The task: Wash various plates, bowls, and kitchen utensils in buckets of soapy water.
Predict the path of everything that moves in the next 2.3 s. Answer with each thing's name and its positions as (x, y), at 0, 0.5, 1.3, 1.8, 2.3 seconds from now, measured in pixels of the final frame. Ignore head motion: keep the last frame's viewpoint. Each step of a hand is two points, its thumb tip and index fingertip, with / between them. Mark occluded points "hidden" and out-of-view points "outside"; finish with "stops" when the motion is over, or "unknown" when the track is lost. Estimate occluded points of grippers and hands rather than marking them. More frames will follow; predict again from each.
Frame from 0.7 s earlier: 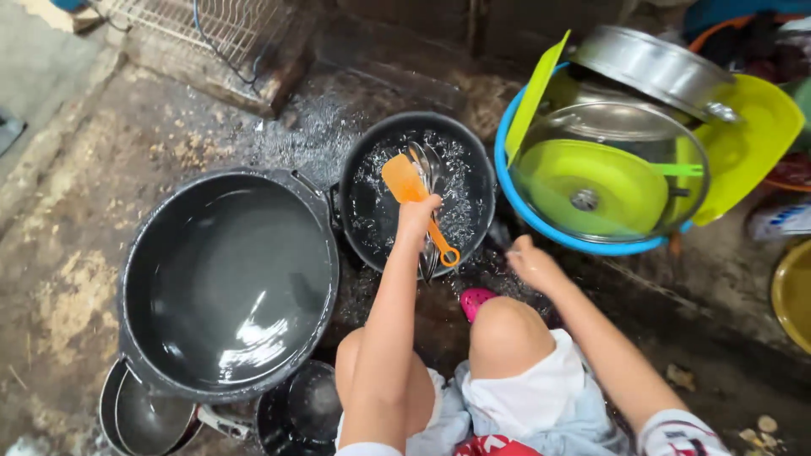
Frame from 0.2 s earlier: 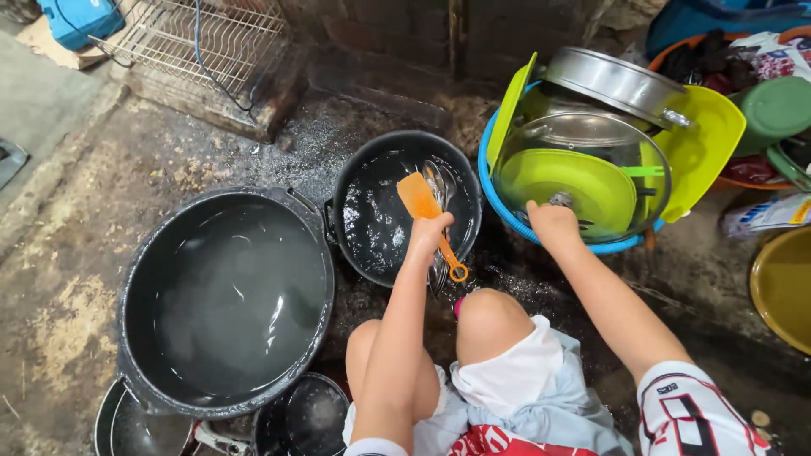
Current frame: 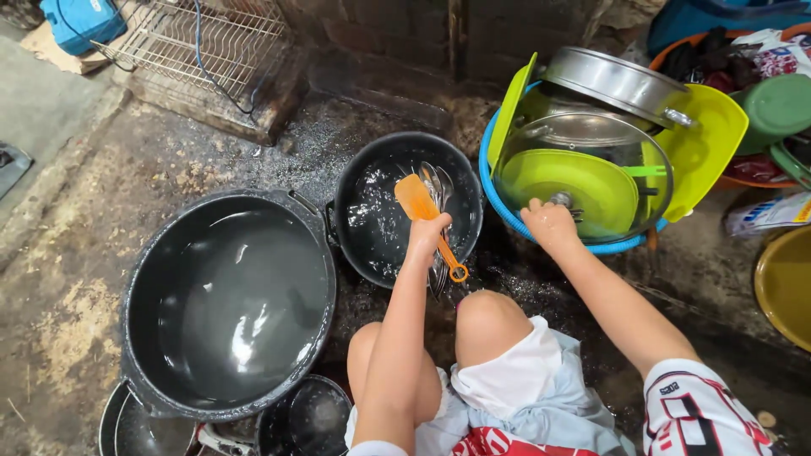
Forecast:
bunch of metal cutlery with orange spatula: (431, 220) (438, 222) (427, 213) (435, 214) (455, 225)
metal spoons: hidden hidden hidden (444, 172) (490, 169)
left hand: (449, 219)/(447, 224) (456, 218)/(453, 222) (443, 203)/(444, 205) (451, 206)/(450, 207) (476, 213)/(477, 222)
right hand: (534, 217)/(533, 218) (514, 211)/(516, 211) (454, 203)/(442, 199) (439, 187)/(442, 207) (487, 157)/(479, 161)

